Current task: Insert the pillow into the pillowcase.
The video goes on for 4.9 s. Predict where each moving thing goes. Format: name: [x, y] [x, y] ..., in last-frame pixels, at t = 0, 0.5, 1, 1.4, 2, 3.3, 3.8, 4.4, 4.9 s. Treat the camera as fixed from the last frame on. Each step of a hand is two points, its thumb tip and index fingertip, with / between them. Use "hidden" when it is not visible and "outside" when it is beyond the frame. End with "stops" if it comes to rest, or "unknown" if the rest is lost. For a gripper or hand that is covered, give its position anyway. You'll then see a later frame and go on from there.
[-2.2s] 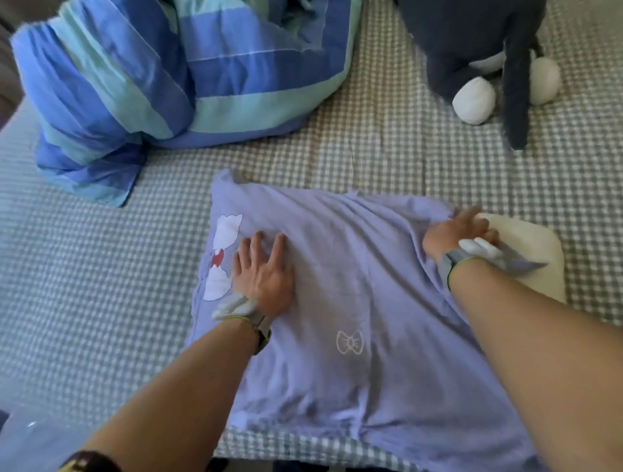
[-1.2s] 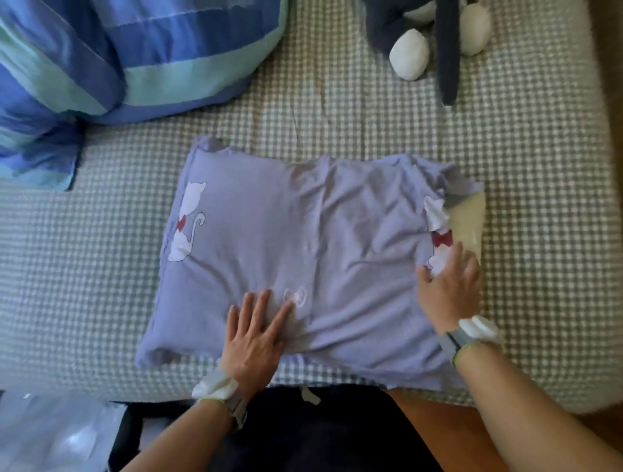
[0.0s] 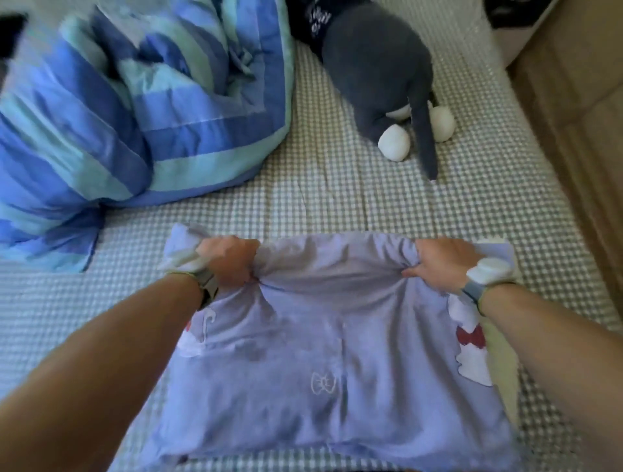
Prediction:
lavender pillowcase with cat print: [336, 346] [260, 228] [227, 289] [227, 289] [253, 266] [255, 264] [271, 266] [298, 267] [297, 273]
white pillow: [501, 350] [406, 169] [368, 319] [368, 319] [389, 334] [375, 340] [377, 369] [401, 359] [353, 371]
left hand: [263, 276]/[256, 256] [228, 277]/[231, 279] [245, 347]/[243, 337] [272, 307]/[275, 279] [310, 286]/[300, 264] [300, 292]/[305, 270] [329, 270]/[329, 253] [358, 293]/[362, 271] [354, 294]/[362, 280]
right hand: [402, 270]/[423, 263] [500, 263]/[493, 252] [426, 336]/[422, 335] [423, 300]/[427, 277] [434, 279]/[444, 285] [341, 285]/[345, 265] [337, 312]/[341, 315] [412, 285]/[414, 264] [352, 299]/[371, 282]

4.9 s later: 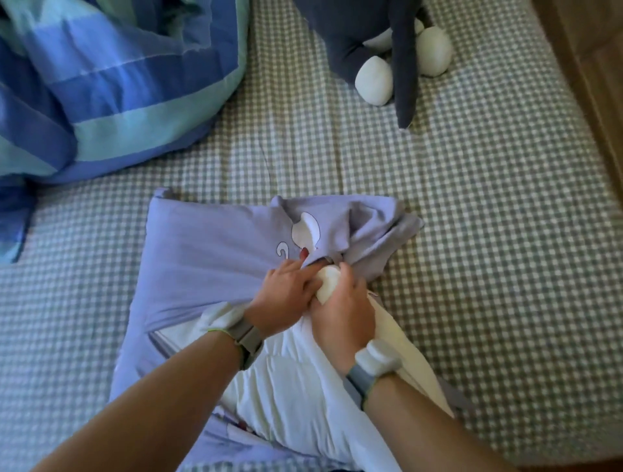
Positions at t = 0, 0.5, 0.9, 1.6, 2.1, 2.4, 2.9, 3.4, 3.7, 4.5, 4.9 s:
lavender pillowcase with cat print: [253, 258] [257, 256] [235, 261] [261, 247] [289, 253] [285, 249] [282, 250] [273, 250] [269, 250] [265, 254] [264, 254]
white pillow: [316, 370] [301, 387] [270, 396] [241, 399] [251, 391] [246, 365] [260, 351] stops
left hand: [318, 280]/[330, 262] [267, 304]/[274, 295] [245, 332]/[241, 319] [232, 295]/[237, 280] [299, 299]/[283, 313] [276, 294]/[283, 297] [326, 268]/[335, 265] [311, 249]/[317, 244] [350, 270]/[351, 261] [320, 261]/[323, 255] [339, 262]/[336, 252]
right hand: [315, 286]/[338, 265] [279, 373]/[269, 309] [216, 367]/[212, 360] [257, 371]/[310, 310] [336, 319]/[342, 307] [351, 274]/[357, 275] [356, 290]/[353, 275] [377, 273]/[375, 257] [367, 281]/[369, 278] [360, 281]/[359, 282] [369, 280]/[376, 261]

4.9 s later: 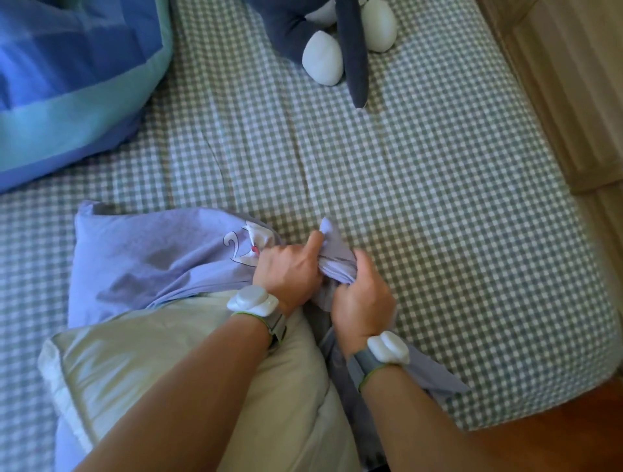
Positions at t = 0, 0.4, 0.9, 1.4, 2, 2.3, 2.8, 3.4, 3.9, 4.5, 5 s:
lavender pillowcase with cat print: [229, 263] [230, 262] [216, 258] [217, 258] [226, 262] [226, 262] [224, 262] [217, 256] [223, 261] [163, 315] [167, 310]
white pillow: [248, 384] [248, 384] [248, 384] [248, 384] [248, 384] [248, 384] [248, 384] [248, 384] [227, 452] outside outside
left hand: [315, 259]/[311, 248] [325, 254]/[331, 252] [323, 268]/[322, 265] [324, 269]/[320, 263] [317, 247]/[308, 242] [318, 253]/[313, 245] [328, 259]/[336, 251] [321, 265]/[327, 259] [177, 333]/[89, 276] [257, 405]/[271, 353] [259, 376]/[266, 341]
right hand: [349, 273]/[354, 252] [353, 255]/[353, 257] [341, 279]/[327, 275] [351, 276]/[339, 267] [336, 262]/[340, 248] [343, 259]/[337, 243] [344, 260]/[333, 254] [323, 305]/[309, 282] [315, 300]/[309, 300] [325, 332]/[327, 327] [320, 336]/[318, 327]

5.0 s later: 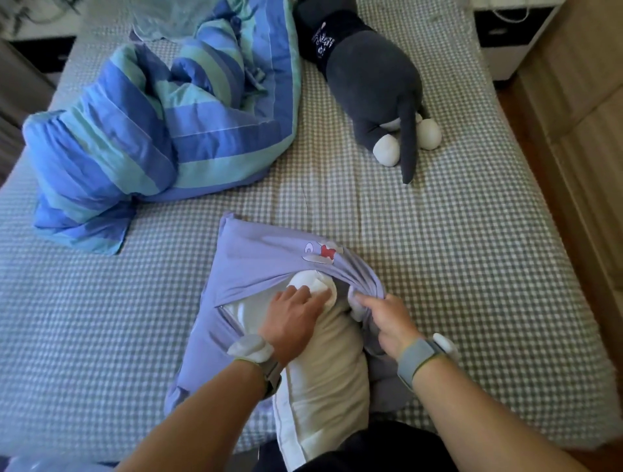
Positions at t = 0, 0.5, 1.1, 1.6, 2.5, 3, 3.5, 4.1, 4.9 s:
lavender pillowcase with cat print: [282, 265] [272, 266] [279, 273] [280, 278] [273, 282] [273, 283] [270, 288] [295, 272] [316, 292]
white pillow: [316, 360] [312, 359] [312, 358] [310, 366] [310, 375] [309, 381] [299, 392] [300, 368] [355, 356]
left hand: [319, 307]/[326, 292] [322, 312]/[323, 297] [310, 288]/[313, 300] [304, 284]/[310, 289] [312, 301]/[319, 312] [309, 304]/[313, 319] [288, 341]/[305, 338] [292, 297]/[306, 299] [329, 293]/[338, 302]
right hand: [354, 297]/[353, 295] [346, 314]/[334, 304] [340, 316]/[321, 302] [325, 306]/[328, 304] [323, 304]/[323, 304] [330, 299]/[326, 305] [314, 314]/[312, 317] [403, 238]/[404, 250] [458, 229]/[460, 234]

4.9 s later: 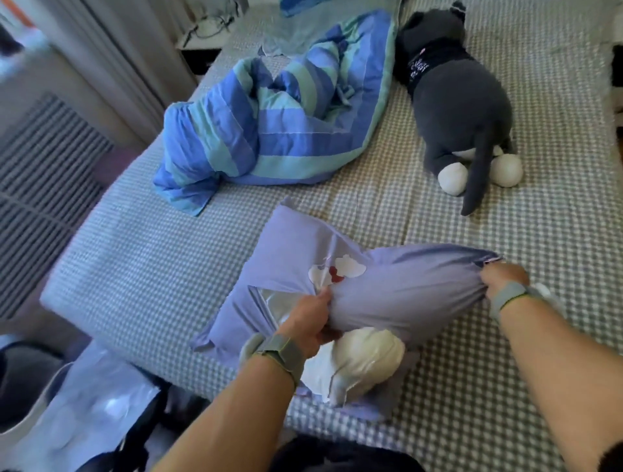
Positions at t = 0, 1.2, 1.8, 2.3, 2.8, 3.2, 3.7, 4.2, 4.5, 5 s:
lavender pillowcase with cat print: [336, 292] [372, 271] [339, 299] [381, 209] [335, 271] [335, 271] [319, 253] [319, 262] [299, 275] [316, 255]
white pillow: [346, 355] [302, 291] [307, 219] [269, 172] [340, 347] [341, 341] [308, 292] [337, 320] [351, 290] [347, 305]
left hand: [331, 285]/[338, 297] [316, 232]/[318, 217] [261, 117]/[276, 75] outside [319, 369]/[326, 336] [277, 324]/[299, 298] [271, 362]/[281, 353] [334, 352]/[332, 347] [355, 324]/[384, 293] [321, 296]/[344, 279]
right hand: [497, 270]/[501, 277] [370, 266]/[359, 267] [325, 120]/[343, 122] [314, 68]/[309, 86] [447, 418]/[430, 417] [373, 375]/[389, 370] [343, 300]/[349, 295] [342, 378]/[358, 386] [392, 349]/[386, 342] [395, 328]/[390, 335]

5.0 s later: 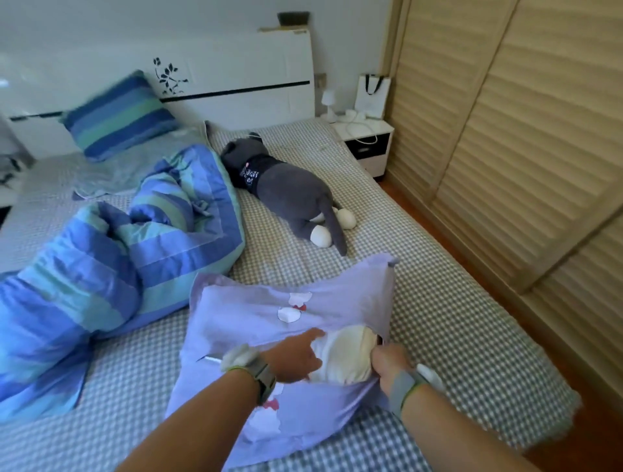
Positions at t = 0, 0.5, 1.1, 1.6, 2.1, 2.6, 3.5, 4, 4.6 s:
lavender pillowcase with cat print: [282, 336] [347, 320] [349, 365] [328, 292] [309, 299] [313, 304] [321, 313] [353, 371] [331, 351]
white pillow: [336, 355] [312, 301] [317, 349] [315, 364] [305, 372] [310, 397] [301, 382] [300, 386] [273, 328]
left hand: [318, 360]/[323, 334] [326, 277]/[306, 278] [325, 293]/[329, 286] [311, 307]/[309, 277] [296, 293]/[296, 291] [309, 337]/[297, 319] [311, 331]/[312, 332] [319, 319]/[317, 320] [263, 332]/[264, 347]
right hand: [374, 347]/[373, 358] [352, 219]/[356, 227] [339, 289]/[331, 289] [368, 319]/[362, 292] [333, 315]/[329, 309] [338, 312]/[336, 298] [337, 314]/[319, 302] [323, 351]/[306, 340] [274, 287]/[270, 280]

